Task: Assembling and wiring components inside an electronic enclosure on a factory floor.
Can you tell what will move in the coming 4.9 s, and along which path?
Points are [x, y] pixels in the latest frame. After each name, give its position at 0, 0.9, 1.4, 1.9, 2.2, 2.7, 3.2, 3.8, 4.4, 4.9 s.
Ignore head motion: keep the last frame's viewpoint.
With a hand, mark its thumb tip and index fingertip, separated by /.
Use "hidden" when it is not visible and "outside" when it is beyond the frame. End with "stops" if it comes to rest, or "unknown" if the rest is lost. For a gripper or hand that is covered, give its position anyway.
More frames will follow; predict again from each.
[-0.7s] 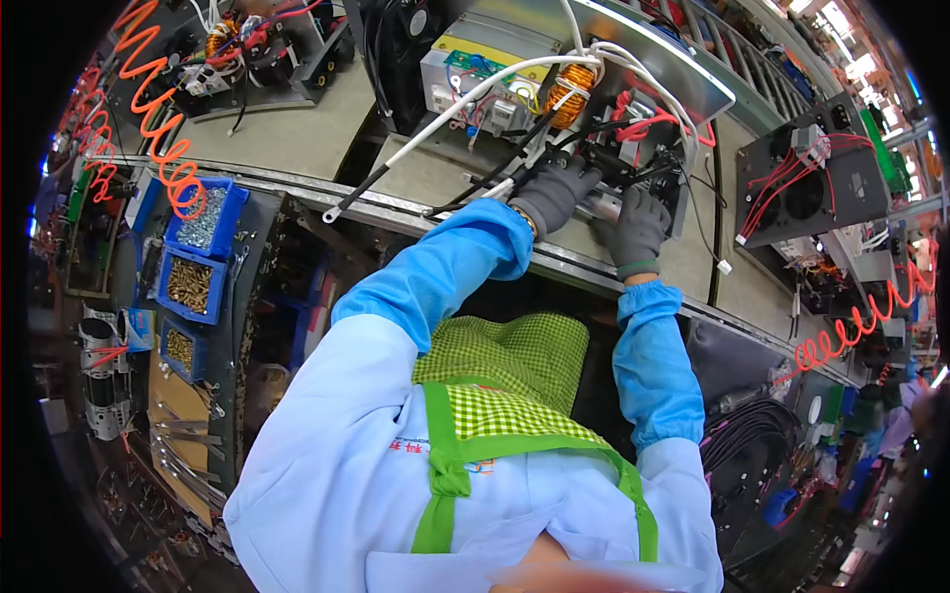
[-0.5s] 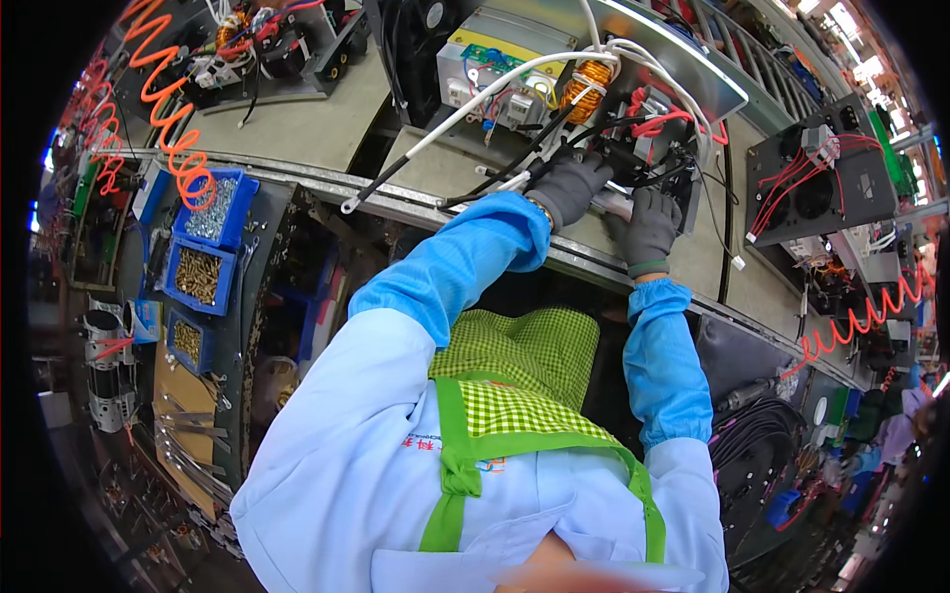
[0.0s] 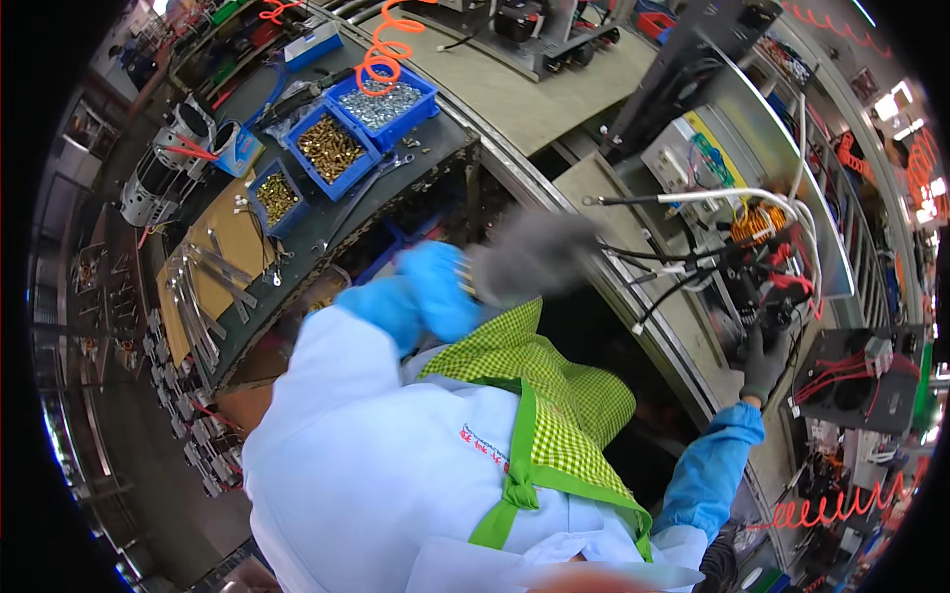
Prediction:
pneumatic screwdriver with orange coiled hose: [304, 95] [310, 95] [283, 58] [582, 339] [668, 369] [696, 376] [689, 371] [686, 369] [698, 385] [700, 383]
left hand: [573, 252]/[583, 227] [295, 96]/[294, 111] [284, 36]/[301, 32] [579, 354]/[586, 342] [683, 369]/[680, 375] [708, 373]/[708, 374] [701, 375]/[700, 368] [709, 369]/[701, 368] [701, 368]/[701, 377] [704, 349]/[703, 358]
right hand: [758, 329]/[769, 326] [778, 319]/[789, 313] [775, 309]/[791, 306] [766, 307]/[789, 303] [767, 314]/[782, 322] [762, 313]/[780, 316] [761, 308]/[780, 318] [768, 313]/[781, 323] [771, 318]/[785, 325] [765, 319]/[780, 319]

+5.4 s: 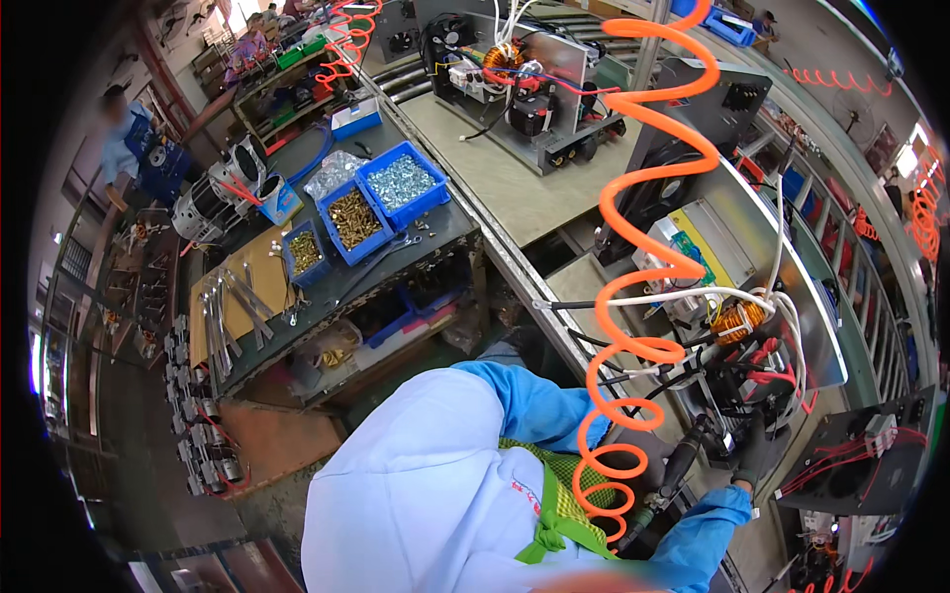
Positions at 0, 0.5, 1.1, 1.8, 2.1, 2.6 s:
pneumatic screwdriver with orange coiled hose: [671, 474] [660, 482] [667, 472] [398, 288] [343, 177] [325, 168]
left hand: [680, 448]/[677, 457] [695, 469]/[689, 471] [700, 460]/[694, 465] [419, 243]/[429, 261] [341, 166]/[348, 161] [312, 197]/[316, 181]
right hand: [759, 419]/[777, 419] [762, 414]/[778, 415] [763, 412]/[780, 416] [768, 413]/[784, 409] [765, 416]/[785, 414] [774, 418]/[803, 409]

